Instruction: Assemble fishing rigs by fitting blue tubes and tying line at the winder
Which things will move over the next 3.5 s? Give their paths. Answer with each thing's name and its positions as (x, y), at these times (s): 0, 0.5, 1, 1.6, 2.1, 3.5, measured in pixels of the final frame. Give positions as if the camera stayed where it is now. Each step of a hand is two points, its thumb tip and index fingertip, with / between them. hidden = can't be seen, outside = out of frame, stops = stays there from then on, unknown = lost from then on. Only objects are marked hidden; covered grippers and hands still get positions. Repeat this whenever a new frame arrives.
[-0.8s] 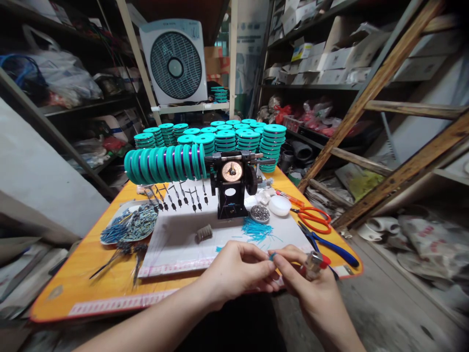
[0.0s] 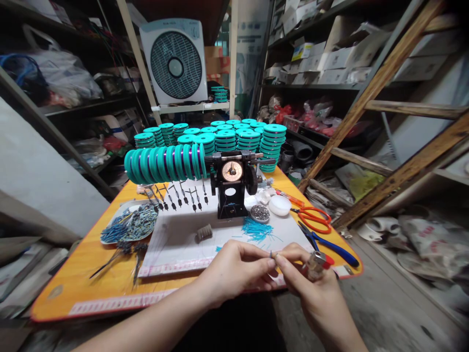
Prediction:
small bunch of blue tubes: (273, 255) (274, 258) (274, 260) (273, 260) (271, 259) (258, 306)
lighter with red button: (316, 265) (315, 261) (316, 265) (315, 265) (314, 263) (302, 300)
left hand: (286, 263)/(285, 273) (291, 267)/(287, 280) (293, 271)/(287, 283) (291, 268)/(283, 281) (291, 270)/(288, 281) (255, 313)/(257, 310)
right hand: (277, 258)/(274, 264) (277, 257)/(274, 268) (277, 258)/(273, 263) (277, 257)/(271, 261) (276, 259)/(271, 265) (301, 301)/(272, 295)

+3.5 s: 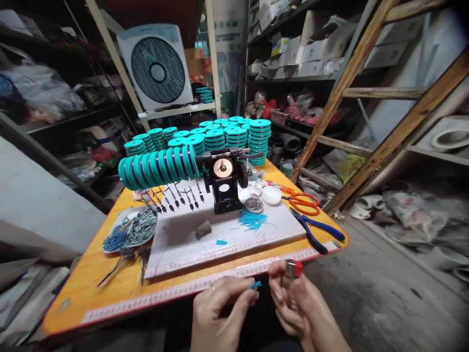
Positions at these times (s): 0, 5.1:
small bunch of blue tubes: (256, 285) (264, 316)
left hand: (254, 290)/(257, 288) (270, 326)/(269, 333)

